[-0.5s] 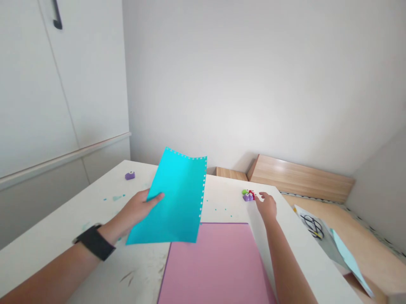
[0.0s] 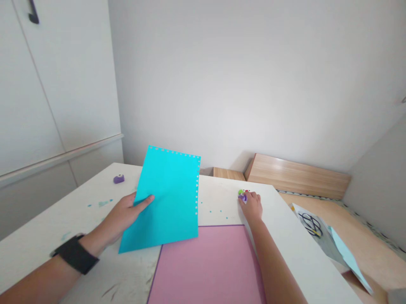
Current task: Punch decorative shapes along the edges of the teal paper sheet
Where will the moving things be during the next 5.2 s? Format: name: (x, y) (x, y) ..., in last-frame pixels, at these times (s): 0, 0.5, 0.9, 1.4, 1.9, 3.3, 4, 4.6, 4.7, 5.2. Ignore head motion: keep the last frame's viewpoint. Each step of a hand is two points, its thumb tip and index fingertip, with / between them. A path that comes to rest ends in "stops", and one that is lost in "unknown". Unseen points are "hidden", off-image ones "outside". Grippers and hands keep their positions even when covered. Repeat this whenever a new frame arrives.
purple craft punch: (242, 198) (225, 198) (207, 211) (206, 211) (204, 214) (194, 217) (191, 220) (196, 215) stops
right hand: (242, 199)/(244, 195) (226, 203)/(226, 197) (207, 218)/(209, 210) (208, 218)/(210, 211) (206, 221)/(208, 213) (201, 219)/(198, 214) (196, 224)/(192, 217) (199, 221)/(198, 214) stops

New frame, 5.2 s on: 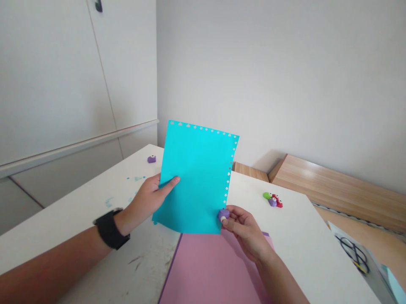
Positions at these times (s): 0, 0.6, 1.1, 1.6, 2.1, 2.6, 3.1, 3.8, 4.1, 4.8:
purple craft punch: (224, 215) (223, 216) (224, 213) (225, 214) (234, 206) (242, 204) (226, 196) hidden hidden hidden
left hand: (179, 179)/(182, 177) (179, 178)/(183, 175) (180, 179)/(183, 175) (180, 179)/(183, 178) (179, 176)/(183, 173) (169, 168)/(175, 162) (164, 170)/(168, 163) (167, 171)/(172, 164) (170, 173)/(176, 166) (175, 175)/(179, 167)
right hand: (225, 222)/(223, 212) (225, 221)/(223, 212) (225, 216)/(222, 211) (225, 216)/(222, 211) (241, 204)/(233, 200) (240, 204)/(239, 203) (220, 200)/(223, 195) (255, 192)/(257, 190) (293, 209)/(296, 206) (275, 203)/(276, 197)

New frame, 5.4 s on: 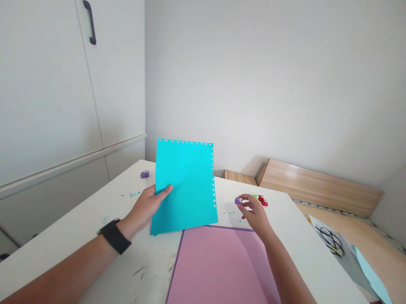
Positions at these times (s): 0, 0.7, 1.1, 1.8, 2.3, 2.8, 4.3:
purple craft punch: (239, 201) (220, 211) (221, 211) (219, 212) (218, 215) (218, 215) (214, 221)
right hand: (241, 205)/(240, 199) (221, 217)/(221, 211) (223, 216)/(223, 210) (222, 218)/(221, 212) (221, 220)/(219, 214) (222, 220)/(218, 213) (214, 227)/(216, 218)

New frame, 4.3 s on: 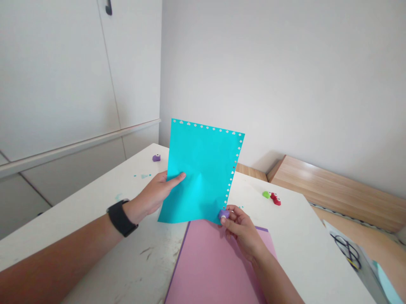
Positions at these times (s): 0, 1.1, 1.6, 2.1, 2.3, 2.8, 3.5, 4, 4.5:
right hand: (224, 220)/(225, 211) (222, 222)/(222, 215) (222, 221)/(221, 213) (222, 221)/(222, 212) (222, 220)/(222, 212) (224, 218)/(223, 211) (222, 218)/(222, 217) (225, 220)/(224, 211) (233, 216)/(230, 211)

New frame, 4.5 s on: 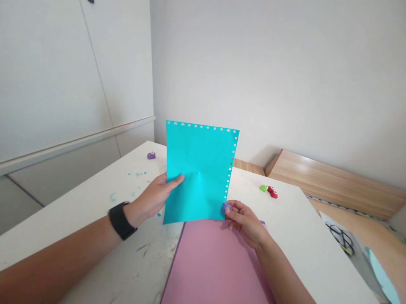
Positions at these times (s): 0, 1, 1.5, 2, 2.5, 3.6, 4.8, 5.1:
purple craft punch: (226, 208) (229, 207) (229, 206) (230, 204) (231, 206) (229, 207) (237, 199) (244, 198)
left hand: (185, 176)/(190, 168) (189, 179)/(193, 170) (188, 188)/(193, 174) (187, 188)/(190, 180) (188, 186)/(192, 170) (189, 186)/(193, 171) (187, 186)/(193, 173) (185, 183)/(190, 171)
right hand: (229, 211)/(226, 205) (228, 211)/(226, 206) (227, 210)/(225, 205) (228, 208)/(225, 205) (229, 209)/(227, 206) (229, 212)/(227, 206) (243, 197)/(237, 195) (242, 199)/(241, 197)

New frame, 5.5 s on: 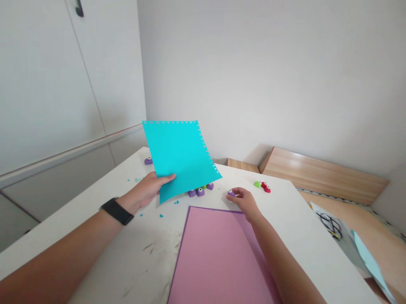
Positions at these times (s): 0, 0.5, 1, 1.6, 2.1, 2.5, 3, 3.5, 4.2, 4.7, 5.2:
purple craft punch: (231, 194) (213, 191) hidden hidden hidden hidden hidden hidden hidden hidden hidden
red craft punch: (267, 189) (267, 189) (267, 189) (268, 188) (259, 195) (248, 211) (235, 213) (231, 218) stops
left hand: (176, 175)/(178, 169) (173, 174)/(174, 169) (191, 203)/(201, 194) (198, 229)/(202, 232) (200, 213)/(206, 207) (191, 201)/(192, 190) (186, 196)/(185, 187) stops
right hand: (228, 195)/(230, 193) (216, 184)/(217, 183) (268, 187)/(270, 187) (266, 190)/(267, 187) (252, 195)/(252, 196) (241, 218)/(240, 211) (233, 221)/(230, 213) (231, 228)/(227, 222) stops

